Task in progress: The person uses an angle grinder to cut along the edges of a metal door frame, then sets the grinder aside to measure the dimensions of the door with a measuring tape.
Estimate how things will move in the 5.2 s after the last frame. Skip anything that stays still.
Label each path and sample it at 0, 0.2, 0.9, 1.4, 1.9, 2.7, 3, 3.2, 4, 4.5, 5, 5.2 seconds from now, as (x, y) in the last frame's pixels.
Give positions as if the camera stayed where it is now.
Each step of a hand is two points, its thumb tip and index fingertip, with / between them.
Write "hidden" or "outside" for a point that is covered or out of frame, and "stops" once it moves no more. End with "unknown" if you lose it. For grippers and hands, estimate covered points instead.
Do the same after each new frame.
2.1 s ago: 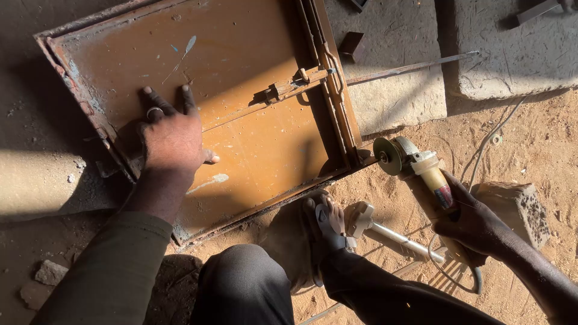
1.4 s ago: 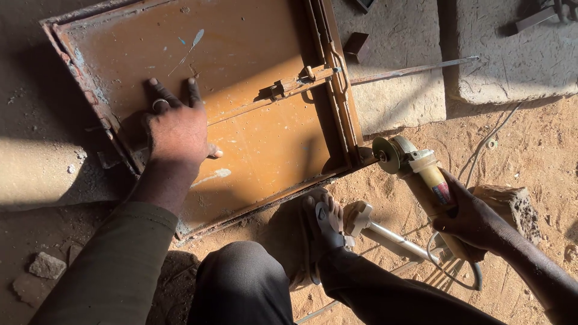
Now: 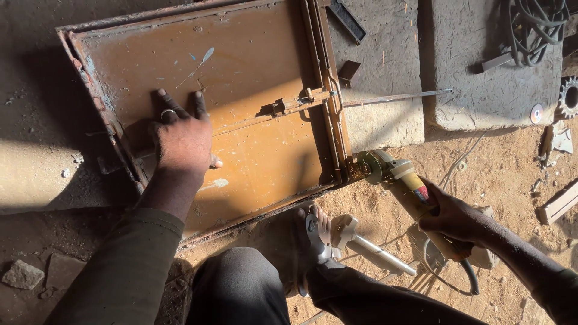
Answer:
brown metal door with frame and latch: (221, 122) (221, 122) (221, 122) (221, 122) (221, 122) (221, 122) (221, 122) (221, 122) (221, 122) (221, 122) (238, 125) (255, 142)
yellow angle grinder: (411, 192) (412, 192) (406, 200) (391, 199) (389, 202) (391, 197) (392, 198) (395, 200) (445, 237) (416, 260) (419, 264) (425, 263)
left hand: (219, 170)/(195, 90) (219, 171)/(199, 95) (213, 169)/(195, 114) (203, 152)/(190, 89) (207, 177)/(188, 98) (207, 168)/(191, 93) (209, 169)/(192, 91) (212, 172)/(194, 92) (215, 160)/(201, 92) (185, 274)/(180, 256) (224, 230)/(234, 225) (207, 259)/(225, 234)
right hand: (419, 226)/(421, 178) (418, 228)/(424, 181) (412, 241)/(416, 195) (396, 237)/(399, 193) (393, 237)/(397, 196) (395, 233)/(400, 189) (396, 236)/(399, 192) (397, 236)/(400, 191) (434, 264)/(449, 230) (404, 291)/(424, 259) (403, 293)/(424, 261) (404, 293)/(432, 261)

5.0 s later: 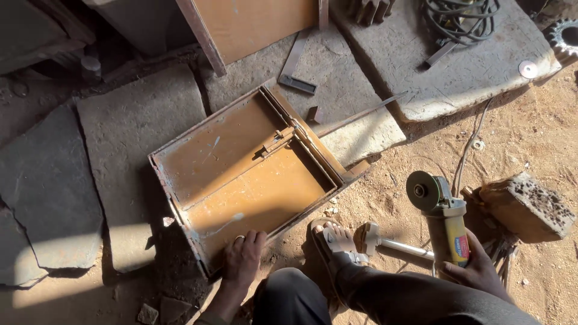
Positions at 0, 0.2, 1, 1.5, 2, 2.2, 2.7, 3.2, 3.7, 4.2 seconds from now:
brown metal door with frame and latch: (246, 178) (247, 178) (243, 173) (241, 169) (241, 168) (241, 168) (240, 170) (237, 167) (236, 166) (233, 161)
yellow angle grinder: (447, 233) (448, 228) (442, 174) (445, 170) (425, 154) (420, 149) (419, 149) (418, 146) (416, 145) (414, 144)
left hand: (256, 245)/(259, 238) (231, 244)/(236, 226) (239, 214)/(231, 185) (236, 207)/(233, 188) (248, 200)/(244, 182) (247, 201)/(242, 185) (245, 201)/(243, 185) (246, 197)/(243, 183) (242, 196)/(240, 180) (239, 194)/(236, 178)
right hand: (444, 265)/(455, 230) (443, 264)/(456, 224) (436, 211)/(456, 159) (438, 211)/(459, 153) (422, 192)/(441, 135) (421, 189)/(436, 133) (419, 189)/(430, 129) (420, 185)/(429, 130) (416, 183)/(430, 125) (412, 181)/(425, 125)

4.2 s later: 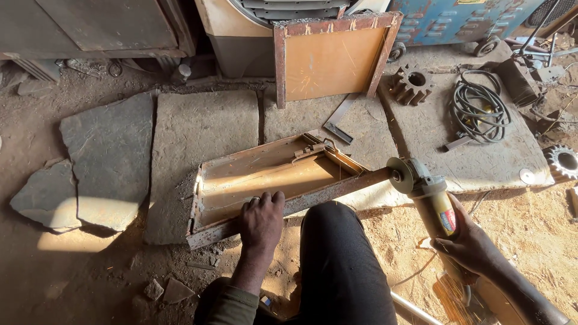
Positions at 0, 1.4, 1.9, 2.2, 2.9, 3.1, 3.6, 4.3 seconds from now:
brown metal door with frame and latch: (273, 185) (274, 168) (306, 197) (282, 183) (281, 162) (279, 157) (274, 157) (266, 158)
yellow angle grinder: (436, 209) (427, 205) (442, 238) (465, 232) (429, 164) (418, 152) (408, 140) (403, 132)
left hand: (272, 209)/(274, 195) (267, 188)/(268, 180) (299, 168)/(295, 160) (259, 186)/(252, 163) (268, 156)/(256, 130) (268, 148)/(255, 130) (261, 144)/(252, 127) (257, 145)/(247, 128)
right hand: (429, 242)/(450, 194) (421, 240)/(446, 201) (449, 284)/(459, 232) (450, 270)/(479, 220) (418, 199)/(451, 148) (408, 184)/(439, 132) (401, 173)/(426, 123) (397, 164)/(421, 112)

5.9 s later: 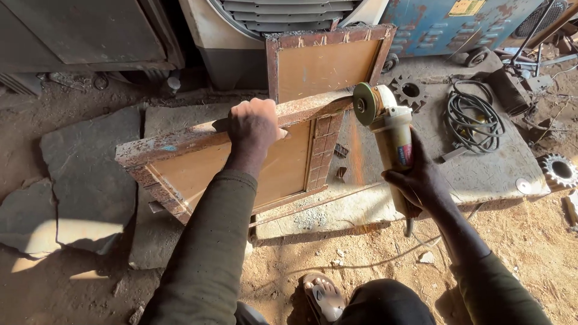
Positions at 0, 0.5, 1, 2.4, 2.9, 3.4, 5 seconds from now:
brown metal door with frame and latch: hidden hidden hidden (256, 156) (256, 150) (252, 157) (302, 169)
yellow angle grinder: (394, 143) (393, 139) (398, 142) (399, 133) (401, 133) (398, 136) (387, 147)
right hand: (385, 177)/(415, 125) (383, 173)/(413, 122) (387, 175)/(416, 123) (393, 169)/(419, 115) (393, 172)/(421, 119) (389, 172)/(416, 120) (396, 191)/(405, 142)

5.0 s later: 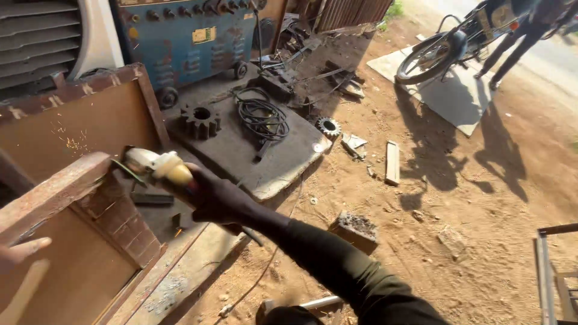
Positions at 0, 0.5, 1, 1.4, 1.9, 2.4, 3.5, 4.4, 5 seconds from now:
brown metal door with frame and latch: (50, 257) (5, 294) outside outside (55, 177) (62, 209) (41, 171) (48, 138) (144, 146)
yellow angle grinder: (176, 176) (265, 241) (283, 229) (269, 223) (275, 154) (241, 130) (195, 167) (360, 150) (338, 145)
left hand: (85, 202)/(29, 190) (71, 217)/(21, 209) (44, 199)/outside (14, 178)/outside (109, 189)/(62, 171) (133, 224)/(87, 205) (134, 160)/(107, 133) (97, 141)/(86, 127) (127, 145)/(111, 135)
right hand: (203, 217)/(194, 164) (263, 269)/(275, 229) (276, 256)/(289, 221) (265, 245)/(272, 223) (264, 156)/(270, 153) (223, 125)/(240, 127) (180, 162)/(185, 167) (348, 159)/(345, 163) (332, 146)/(334, 144)

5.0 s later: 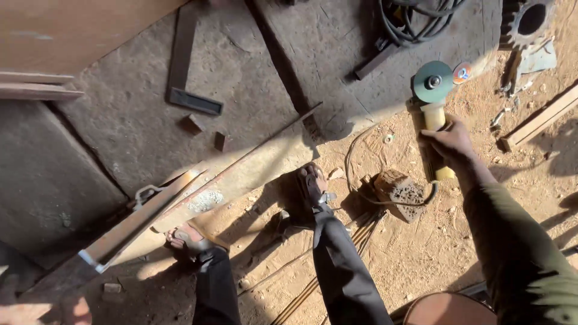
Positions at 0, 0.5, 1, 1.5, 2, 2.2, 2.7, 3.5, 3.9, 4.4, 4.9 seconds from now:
brown metal door with frame and latch: (104, 244) (95, 273) (87, 303) (60, 307) (59, 312) (60, 322) (41, 323) (103, 298) (95, 282) (138, 235) (139, 242)
yellow angle grinder: (435, 122) (398, 76) (394, 90) stops
small angle iron offcut: (221, 142) (221, 142) (221, 142) (221, 142) (244, 198) hidden hidden hidden hidden hidden hidden
small angle iron offcut: (191, 125) (191, 125) (191, 125) (191, 125) (191, 125) (191, 125) (231, 194) hidden hidden hidden hidden
right hand: (422, 134)/(432, 115) (393, 96)/(403, 64) (324, 189)/(323, 173) (212, 144)/(214, 132) (240, 193)/(240, 184) (214, 171)/(216, 157) (236, 204)/(242, 186) (161, 314)/(158, 313) (157, 324)/(154, 309) (214, 257)/(209, 258) (122, 212)/(104, 206)

